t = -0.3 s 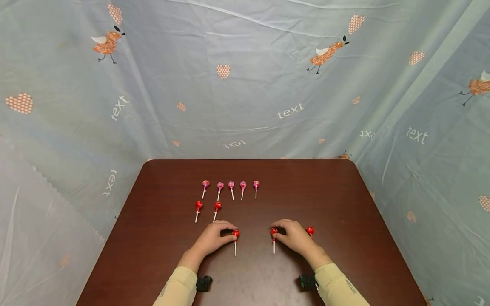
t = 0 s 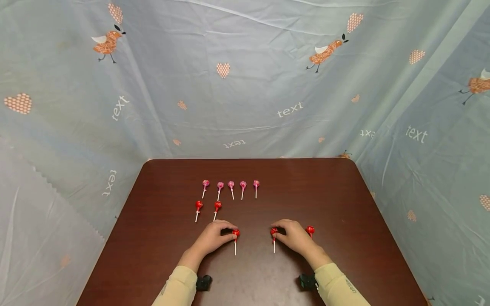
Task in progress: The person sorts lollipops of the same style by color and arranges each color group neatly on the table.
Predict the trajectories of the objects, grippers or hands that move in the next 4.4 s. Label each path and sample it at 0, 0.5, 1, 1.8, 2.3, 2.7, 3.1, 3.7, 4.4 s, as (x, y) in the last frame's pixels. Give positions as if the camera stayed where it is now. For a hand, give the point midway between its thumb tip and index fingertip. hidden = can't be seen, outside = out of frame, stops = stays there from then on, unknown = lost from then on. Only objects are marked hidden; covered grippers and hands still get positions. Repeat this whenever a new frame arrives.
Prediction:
red lollipop: (236, 238) (231, 220) (233, 209) (232, 207) (231, 208) (231, 208) (232, 208) (231, 208) hidden
red lollipop: (274, 236) (274, 236) (274, 236) (266, 227) (248, 209) (243, 207) stops
left hand: (228, 231) (223, 215) (224, 203) (224, 203) (224, 203) (223, 203) (223, 204) (222, 202) (236, 204)
right hand: (261, 229) (261, 229) (261, 229) (254, 221) (236, 204) (231, 202) (231, 203) (231, 200) (265, 201)

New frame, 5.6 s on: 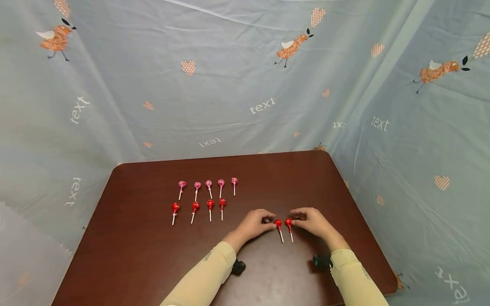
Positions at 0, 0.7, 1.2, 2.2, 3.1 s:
red lollipop: (279, 227) (280, 227) (272, 222) (244, 206) (241, 204)
red lollipop: (289, 226) (290, 226) (289, 226) (285, 224) (270, 212)
left hand: (266, 220) (270, 221) (262, 216) (235, 201) (232, 199)
right hand: (279, 216) (276, 220) (275, 220) (271, 219) (257, 208)

